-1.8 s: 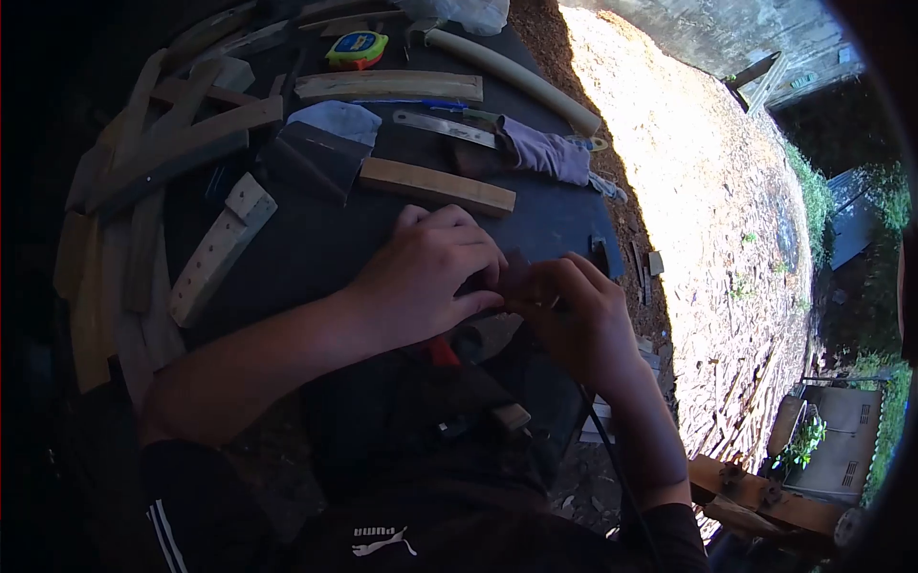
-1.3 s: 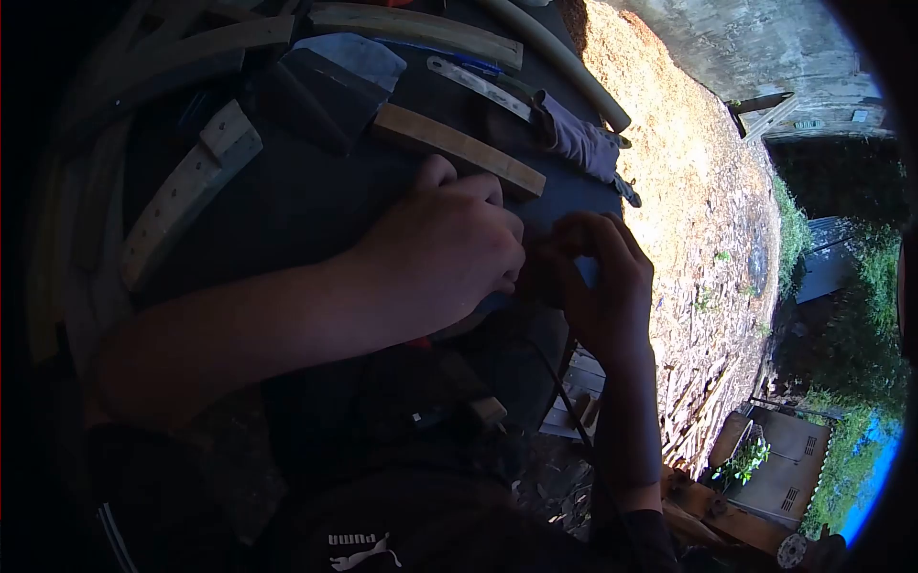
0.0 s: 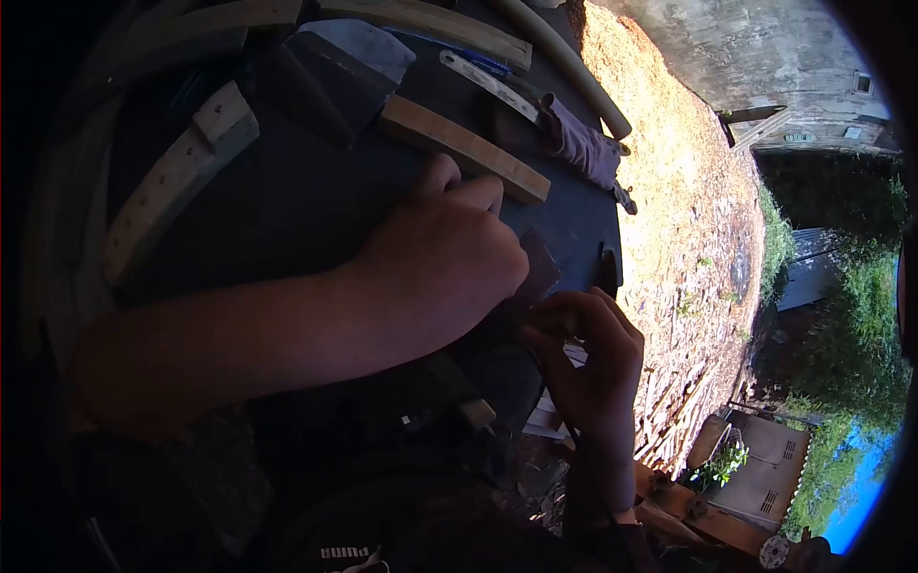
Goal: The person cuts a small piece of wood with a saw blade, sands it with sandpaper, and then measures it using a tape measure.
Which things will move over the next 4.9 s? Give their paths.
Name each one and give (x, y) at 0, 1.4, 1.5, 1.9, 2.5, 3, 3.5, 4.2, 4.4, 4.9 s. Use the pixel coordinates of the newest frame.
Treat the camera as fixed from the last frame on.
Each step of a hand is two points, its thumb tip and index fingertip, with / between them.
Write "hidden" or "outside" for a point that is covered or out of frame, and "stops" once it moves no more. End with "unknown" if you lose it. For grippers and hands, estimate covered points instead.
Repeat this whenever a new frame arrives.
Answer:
small wooden block: (542, 321) (579, 339) (562, 305) (527, 274) (524, 260) (521, 222) (523, 227) (521, 210) (520, 234) (521, 202)
small maroon sandpaper piece: (535, 269) (523, 263) (520, 261) (520, 254) (514, 248) (505, 247) (499, 247) (494, 236) (502, 231) (496, 237)
left hand: (489, 282)/(489, 279) (485, 307)/(491, 275) (476, 323)/(487, 280) (461, 322)/(483, 280) (461, 321)/(478, 279) (458, 331)/(470, 290) (462, 323)/(479, 280) (463, 326)/(481, 280) (464, 325)/(480, 279) (465, 336)/(475, 296)
right hand: (535, 308)/(556, 290) (566, 357)/(594, 305) (548, 327)/(581, 296) (529, 297)/(537, 286) (527, 260)/(531, 265) (523, 252)/(528, 262) (528, 245)/(532, 256) (521, 235)/(526, 234) (525, 251)/(528, 258) (530, 236)/(534, 231)

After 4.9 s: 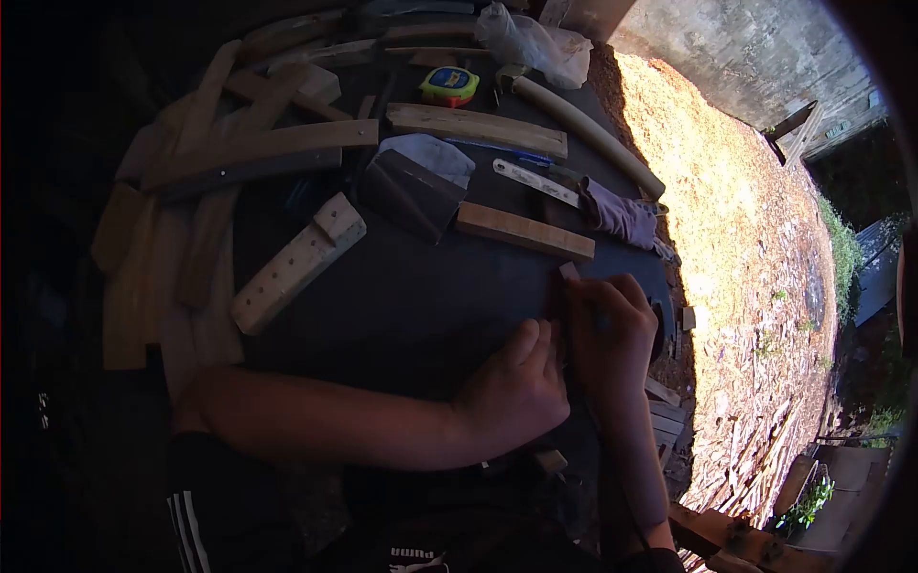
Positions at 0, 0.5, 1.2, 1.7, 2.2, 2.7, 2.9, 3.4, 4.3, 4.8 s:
small wooden block: (569, 274) (642, 348) (604, 365) (606, 365) (622, 367) (625, 369) (624, 367) (626, 368) (613, 313) (617, 332)
small maroon sandpaper piece: (559, 304) (551, 254) (534, 172) stops
dark grey sandpaper sheet: (410, 195) hidden hidden (306, 32) (104, 179) (124, 207) (111, 227) (114, 212) (575, 297) (593, 299)
flat rectangular wooden board: (118, 226) (118, 226) (118, 226) (118, 226) (118, 226) (118, 226) (119, 221) (128, 201) (577, 318) (594, 319)
left hand: (533, 383)/(539, 350) (510, 180)/(500, 113) (447, 166)/(431, 111) (302, 61)/(313, 9) (99, 156)/(78, 162) (112, 211)/(105, 205) (122, 234)/(105, 215) (143, 235)/(112, 199) (586, 341)/(595, 274) (588, 328)/(595, 259)
right hand: (579, 300)/(582, 295) (644, 371)/(651, 362) (608, 386)/(614, 376) (612, 386)/(617, 377) (630, 385)/(633, 376) (636, 385)/(639, 377) (635, 383)/(638, 374) (627, 390)/(635, 381) (613, 340)/(618, 334) (618, 343)/(621, 347)

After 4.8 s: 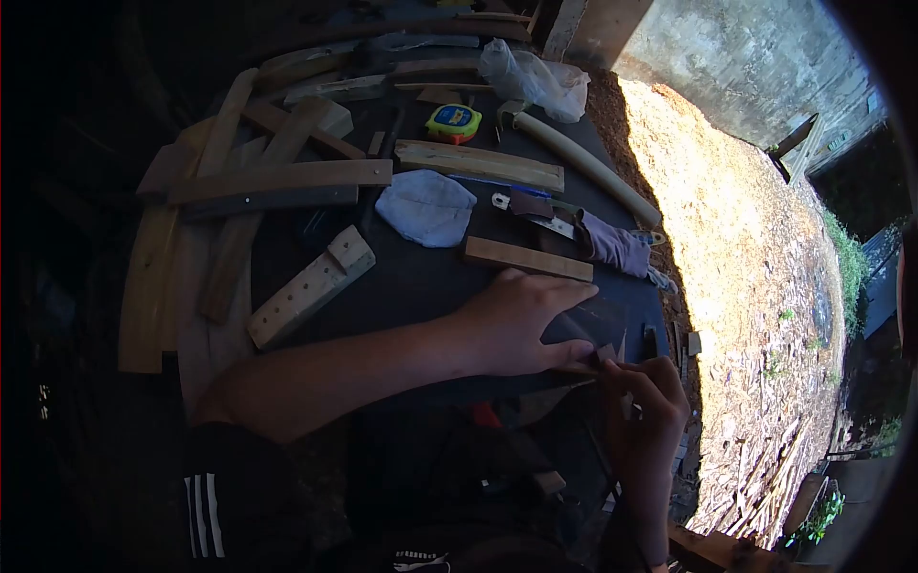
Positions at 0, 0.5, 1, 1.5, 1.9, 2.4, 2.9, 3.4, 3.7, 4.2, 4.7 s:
small wooden block: (605, 355) (602, 310) (621, 323) (619, 323) (610, 317) (613, 334) (614, 320) (614, 306) (615, 309) (615, 314) (609, 376)
dark grey sandpaper sheet: (585, 325) (569, 320) (585, 327) (591, 326) (592, 322) (596, 320) (584, 315) (590, 312) (585, 303) (593, 305) (603, 313)
left hand: (579, 352)/(587, 288) (580, 345)/(585, 292) (580, 355)/(584, 289) (564, 382)/(589, 297) (568, 374)/(580, 317) (570, 369)/(585, 318) (573, 371)/(586, 322) (573, 361)/(586, 316) (578, 356)/(590, 312) stops
right hand: (606, 365)/(610, 370) (605, 334)/(608, 340) (624, 344)/(629, 327) (615, 352)/(627, 318) (603, 347)/(612, 309) (607, 357)/(614, 321) (601, 328)/(616, 289) (602, 338)/(617, 300) (608, 306)/(614, 273) (611, 335)/(615, 301) (612, 397)/(624, 359)

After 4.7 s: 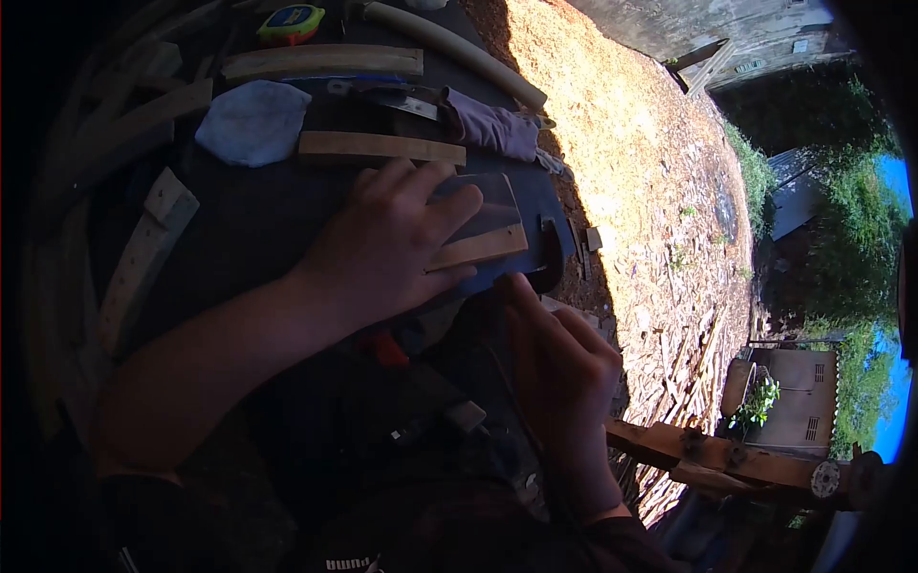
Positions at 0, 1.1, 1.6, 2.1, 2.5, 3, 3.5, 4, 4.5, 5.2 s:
small wooden block: (506, 284) (485, 175) (498, 223) (484, 170) (504, 174) (495, 184) (512, 230) (483, 160) (482, 151) hidden
dark grey sandpaper sheet: (485, 205) (462, 191) (476, 195) (453, 195) (442, 219) (436, 223) (473, 216) (458, 200) (463, 199) (469, 192)
flat rectangular wooden board: (480, 236) (461, 250) (467, 255) (452, 253) (439, 253) (432, 250) (462, 246) (460, 244) (466, 244) (471, 253)
right hand: (516, 310)/(523, 259) (495, 219)/(488, 182) (498, 255)/(493, 215) (488, 235)/(493, 189) (490, 240)/(502, 204) (474, 245)/(488, 211) (509, 261)/(512, 248) (494, 197)/(490, 186) (494, 176)/(496, 149) (508, 228)/(492, 176)

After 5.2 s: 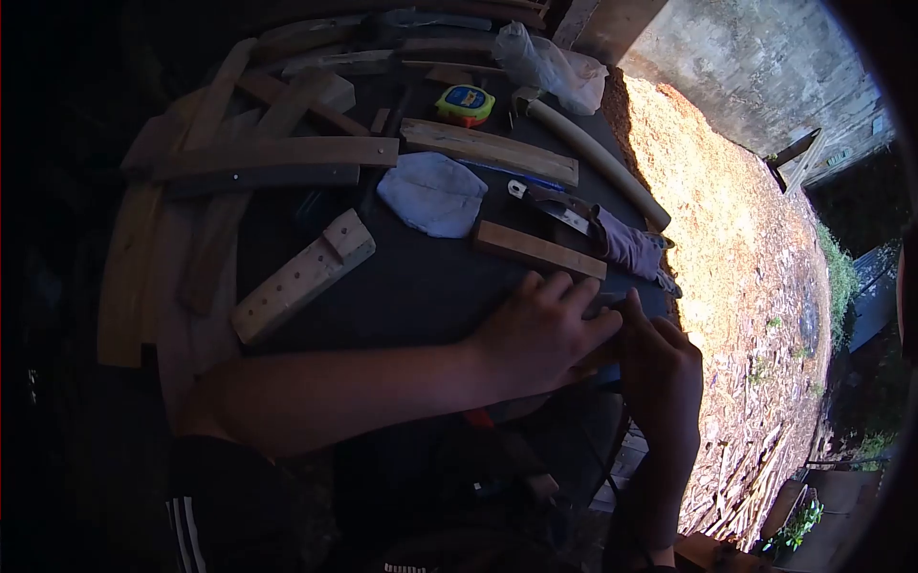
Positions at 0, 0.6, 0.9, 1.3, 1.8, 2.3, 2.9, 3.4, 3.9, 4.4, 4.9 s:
small wooden block: hidden hidden hidden hidden hidden (644, 330) (629, 279) (632, 337) (626, 284) (630, 304) (621, 316)
dark grey sandpaper sheet: (607, 305) (604, 306) (610, 307) (612, 310) (597, 324) (606, 316) (596, 318) (609, 316) (601, 315) (604, 317) (615, 310)
right hand: (630, 339)/(627, 297) (627, 318)/(629, 275) (629, 329)/(631, 295) (629, 341)/(633, 303) (624, 304)/(627, 279) (638, 348)/(652, 348) (631, 306)/(637, 313) (631, 346)/(636, 355) (630, 313)/(634, 327) (628, 322)/(632, 329) (622, 320)/(625, 338)

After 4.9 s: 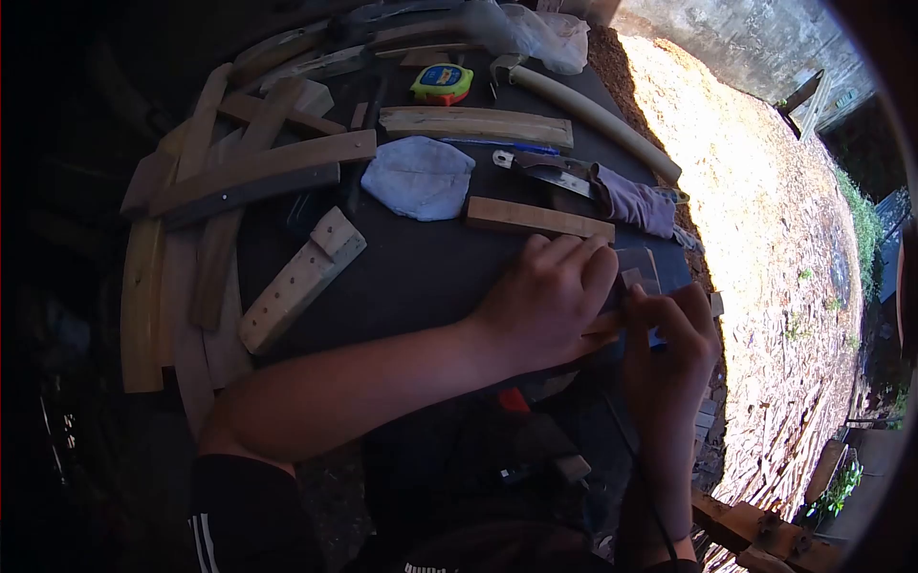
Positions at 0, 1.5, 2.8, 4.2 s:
small wooden block: (633, 281) (651, 362) (660, 231) (680, 278)
flat rectangular wooden board: (608, 319) (625, 306) stops
right hand: (633, 285)/(639, 305) (658, 378)/(661, 369) (634, 264)/(649, 246) (657, 295)/(697, 217)

